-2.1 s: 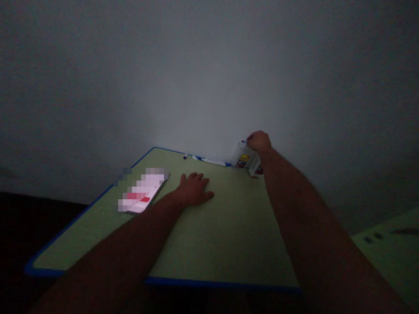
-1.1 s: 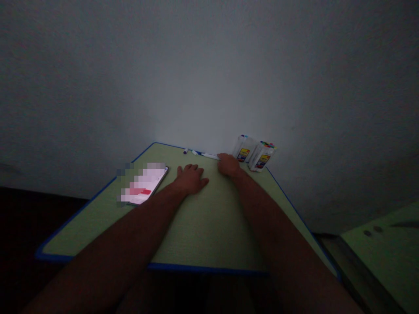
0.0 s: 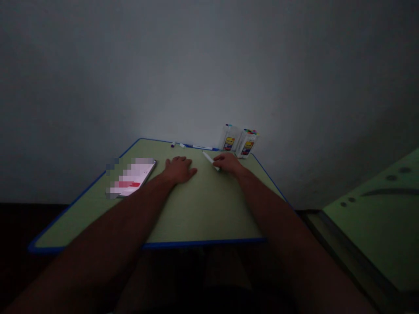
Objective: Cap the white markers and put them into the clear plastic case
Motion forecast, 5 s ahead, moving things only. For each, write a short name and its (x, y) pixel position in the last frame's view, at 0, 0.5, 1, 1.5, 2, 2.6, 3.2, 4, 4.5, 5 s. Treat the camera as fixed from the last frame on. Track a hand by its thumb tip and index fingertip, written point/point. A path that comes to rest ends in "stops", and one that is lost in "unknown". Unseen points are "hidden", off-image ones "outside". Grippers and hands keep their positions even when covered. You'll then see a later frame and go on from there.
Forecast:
white and green marker cap: (181, 145) (181, 145) (181, 145) hidden hidden (194, 173) (197, 172) (197, 171) (195, 165) (192, 162)
left hand: (196, 169)/(192, 164) (194, 169)/(189, 161) (187, 162)/(183, 156) (182, 152)/(184, 145) (184, 156)/(184, 155) (196, 170)/(195, 171) (200, 168)/(198, 168) (198, 167)/(197, 167) (194, 166)/(194, 163) (191, 164)/(191, 161)
right hand: (214, 164)/(213, 162) (217, 166)/(215, 165) (216, 166)/(215, 165) (217, 166)/(216, 166) (216, 166)/(215, 166) (216, 168)/(213, 165) (214, 168)/(212, 166) (213, 169)/(211, 165) (218, 167)/(215, 165) (222, 162)/(222, 162)

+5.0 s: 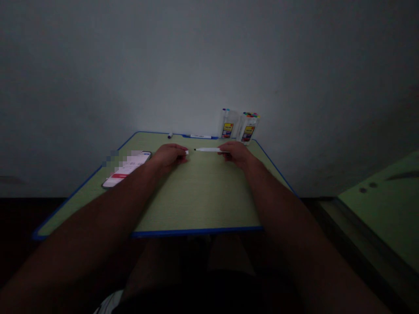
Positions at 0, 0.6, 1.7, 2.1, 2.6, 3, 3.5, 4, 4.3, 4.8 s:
white marker with green end: (211, 150) (208, 152) (204, 153) (204, 151) (206, 150) (205, 149) (202, 150) (199, 149) (201, 149) (204, 148)
left hand: (188, 154)/(187, 151) (190, 154)/(189, 150) (192, 154)/(191, 151) (192, 153)/(190, 149) (197, 155)/(195, 146) (197, 153)/(194, 145) (189, 156)/(189, 152) stops
right hand: (220, 150)/(220, 150) (217, 151)/(218, 151) (213, 152)/(215, 153) (213, 151)/(216, 150) (216, 156)/(216, 150) (215, 155)/(215, 150) (211, 150)/(214, 147) (207, 153)/(206, 146) (209, 151)/(208, 145) (215, 149)/(214, 145)

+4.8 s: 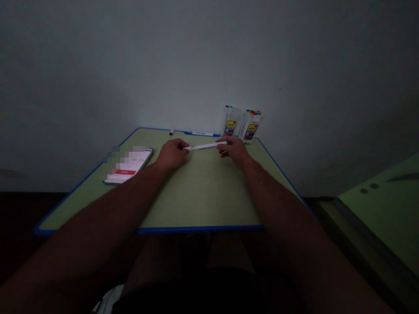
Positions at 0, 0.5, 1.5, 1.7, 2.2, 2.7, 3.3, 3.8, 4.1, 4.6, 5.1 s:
left hand: (188, 153)/(189, 149) (189, 152)/(191, 150) (193, 152)/(192, 151) (193, 153)/(192, 152) (195, 153)/(193, 152) (202, 148)/(199, 146) (189, 149)/(189, 148) (187, 150)/(188, 148) (190, 149)/(190, 149) stops

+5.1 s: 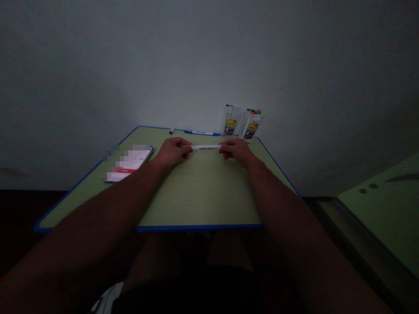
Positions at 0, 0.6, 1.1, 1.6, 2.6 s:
right hand: (219, 147)/(220, 147) (217, 148)/(218, 147) (216, 146)/(216, 146) (216, 147)/(216, 146) (223, 140)/(225, 139)

